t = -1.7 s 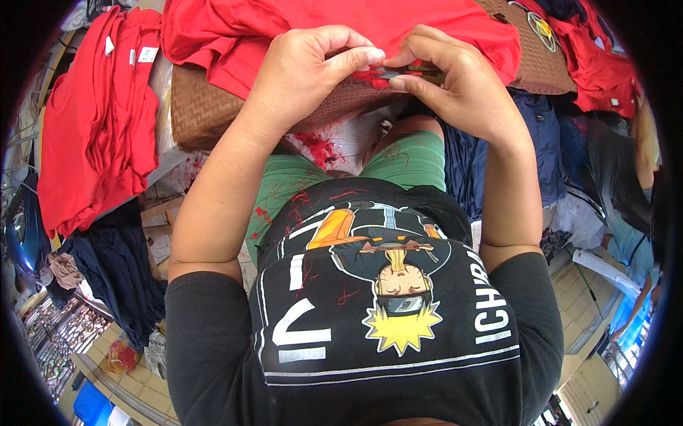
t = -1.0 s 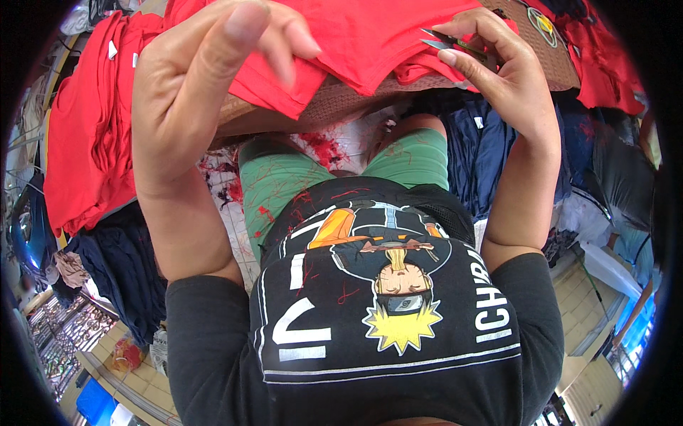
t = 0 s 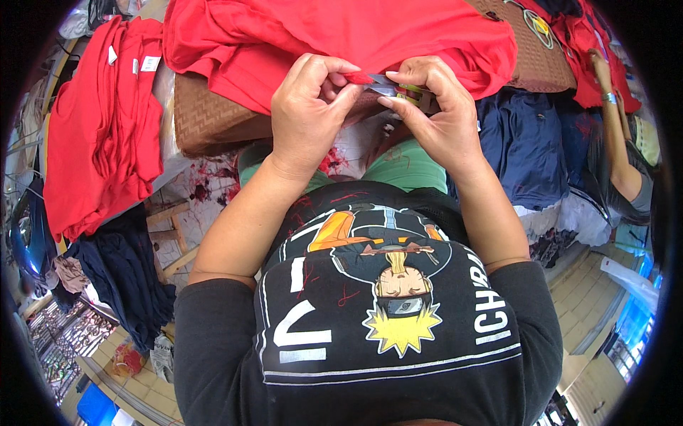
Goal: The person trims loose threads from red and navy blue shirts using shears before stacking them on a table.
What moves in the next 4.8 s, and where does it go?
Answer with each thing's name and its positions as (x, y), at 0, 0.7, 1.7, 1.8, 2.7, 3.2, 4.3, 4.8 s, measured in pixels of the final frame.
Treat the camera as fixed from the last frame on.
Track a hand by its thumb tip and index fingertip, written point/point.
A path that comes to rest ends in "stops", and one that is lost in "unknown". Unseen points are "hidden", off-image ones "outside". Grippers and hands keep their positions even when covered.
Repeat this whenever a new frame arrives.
red T-shirt: (336, 30) (337, 29) (331, 22) (332, 20) (328, 14) (330, 13) (301, 29) (295, 12)
yellow-handled thread snips: (397, 91) (398, 90) (444, 13) (445, 14) (453, 66) (415, 50) hidden (407, 85)
left hand: (357, 86)/(351, 69) (358, 85)/(353, 70) (358, 75)/(373, 46) (366, 67)/(375, 46) (362, 51)/(364, 37) (371, 58)/(372, 41) (108, 69)/(104, 62) (215, 65)/(207, 52)
right hand: (386, 104)/(394, 78) (388, 100)/(398, 79) (410, 5)/(412, 12) (414, 5)/(415, 9) (420, 60)/(431, 38) (421, 62)/(418, 39) (545, 365)/(518, 369) (386, 92)/(398, 99)

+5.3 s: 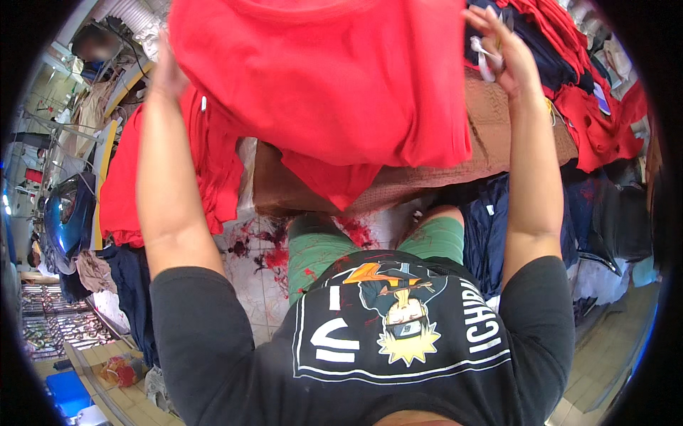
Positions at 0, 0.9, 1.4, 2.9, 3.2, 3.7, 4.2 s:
red T-shirt: (326, 80) (328, 62) outside (162, 165) stops
navy blue T-shirt: (344, 49) (344, 49) (344, 49) (344, 49) (344, 49) (344, 52) (369, 101)
yellow-handled thread snips: hidden hidden hidden (392, 140) (377, 87) (410, 86) (411, 156)
left hand: (168, 27)/(201, 25) (73, 68)/(86, 34) (33, 136)/(36, 127) (318, 191)/(317, 195) (312, 173)/(310, 169) (312, 172)/(310, 167) (309, 192)/(315, 199)
right hand: (503, 24)/(480, 25) outside outside (384, 142)/(387, 142) (380, 88)/(370, 77) (394, 93)/(396, 84) (404, 164)/(399, 155)

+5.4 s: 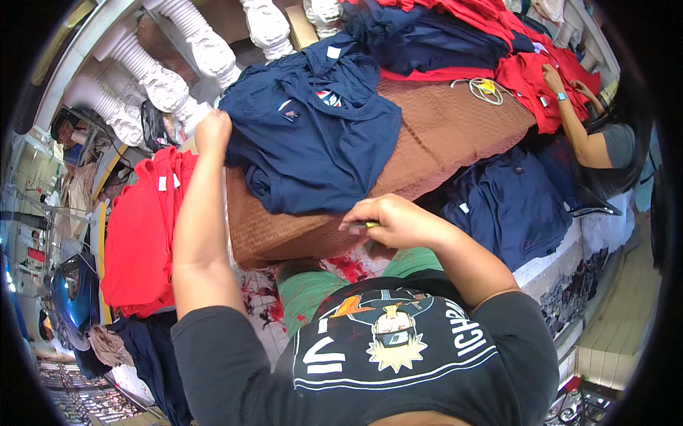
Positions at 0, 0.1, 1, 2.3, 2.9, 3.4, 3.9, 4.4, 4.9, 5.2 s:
navy blue T-shirt: (309, 138) (322, 135) (424, 99) (268, 119) (329, 144) (354, 155) (357, 156) (360, 139) (328, 182) (311, 187)
yellow-handled thread snips: (366, 225) (371, 200) hidden hidden (441, 87) (501, 127) (458, 166) (464, 154) (396, 170) (385, 176)
left hand: (227, 118)/(225, 121) (263, 81)/(274, 89) unknown
right hand: (358, 235)/(343, 224) (340, 215)/(338, 191) unknown

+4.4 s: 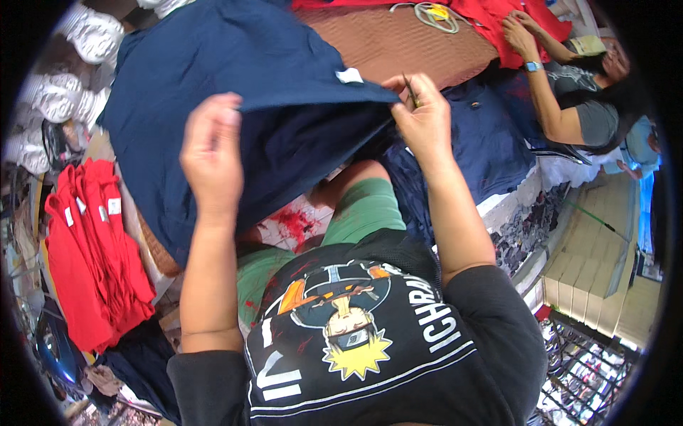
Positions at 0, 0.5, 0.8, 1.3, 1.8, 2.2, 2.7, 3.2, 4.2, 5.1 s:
navy blue T-shirt: (251, 101) (228, 162) (214, 167) (201, 165) (215, 176) (210, 175) (205, 176) (207, 177) (207, 177) (219, 164)
yellow-handled thread snips: (412, 96) (314, 129) (304, 132) (307, 127) (305, 145) (295, 150) (287, 156) (286, 153) (311, 170) (338, 115)
left hand: (232, 113)/(236, 104) (219, 169)/(212, 154) (282, 170)/(272, 153) (258, 171)/(257, 170) (286, 176)/(267, 155) (267, 164)/(263, 157) (260, 155)/(255, 153) (267, 179)/(252, 173) (211, 166)/(221, 161) (292, 141)/(286, 129)
right hand: (392, 103)/(387, 88) (294, 139)/(288, 132) (289, 137)/(284, 131) (291, 135)/(289, 129) (295, 151)/(291, 136) (287, 157)/(284, 148) (284, 163)/(279, 152) (285, 161)/(279, 149) (316, 166)/(294, 148) (316, 122)/(324, 112)

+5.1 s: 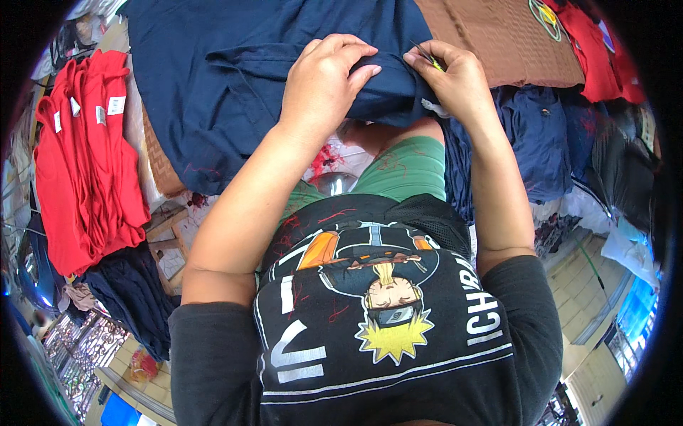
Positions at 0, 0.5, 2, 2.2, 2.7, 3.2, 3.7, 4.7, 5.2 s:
navy blue T-shirt: (267, 69) (256, 68) (274, 80) (264, 83) (257, 88) (304, 50) (293, 36) (293, 36) (305, 35)
yellow-handled thread snips: (431, 60) (431, 58) (392, 48) (381, 45) (365, 45) (591, 44) (500, 20) (252, 68) (250, 73)
left hand: (374, 68)/(370, 51) (351, 34)/(347, 33) (221, 201)/(225, 168) (85, 360)/(93, 369) (223, 274)/(219, 270) (153, 61)/(138, 52) (206, 75)/(198, 62) (226, 79)/(223, 70) (229, 93)/(225, 81)
right hand: (406, 57)/(413, 50) (408, 56)/(417, 44) (383, 56)/(381, 44) (374, 52)/(374, 40) (338, 55)/(347, 26) (570, 22)/(571, 14) (479, 24)/(465, 9) (250, 77)/(248, 61) (250, 78)/(247, 65)

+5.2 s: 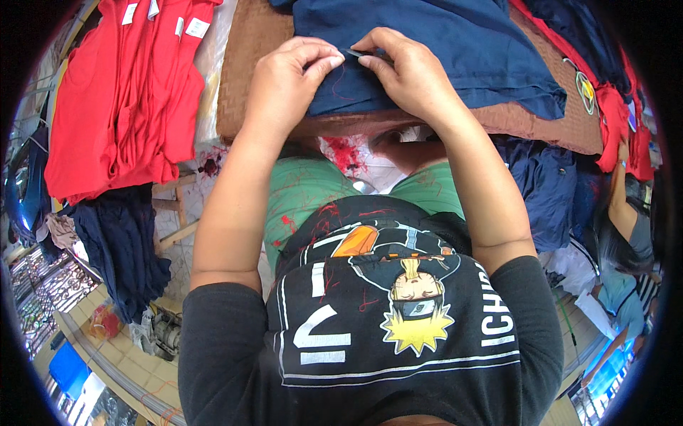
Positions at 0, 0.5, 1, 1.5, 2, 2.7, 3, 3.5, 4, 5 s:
navy blue T-shirt: (432, 48) (417, 61) (417, 61) (417, 61) (417, 61) (417, 61) (417, 61) (417, 61) (427, 47) (435, 60)
yellow-handled thread snips: (363, 55) (372, 62) (388, 40) (447, 64) (449, 68) (447, 62) (450, 62) (434, 81) (421, 87) (411, 92)
left hand: (337, 64)/(334, 52) (328, 66)/(323, 66) (296, 72)/(310, 107) (373, 86)/(371, 67) (343, 150)/(335, 153) (354, 126)/(354, 104) (299, 182)/(293, 173) (364, 107)/(359, 87) (368, 89)/(365, 79) (365, 115)/(363, 93)
right hand: (362, 60)/(362, 48) (369, 67)/(366, 54) (389, 47)/(385, 33) (441, 66)/(439, 51) (441, 70)/(441, 55) (439, 65)/(437, 52) (442, 66)/(440, 53) (425, 85)/(421, 66) (416, 89)/(410, 72) (390, 93)/(382, 86)

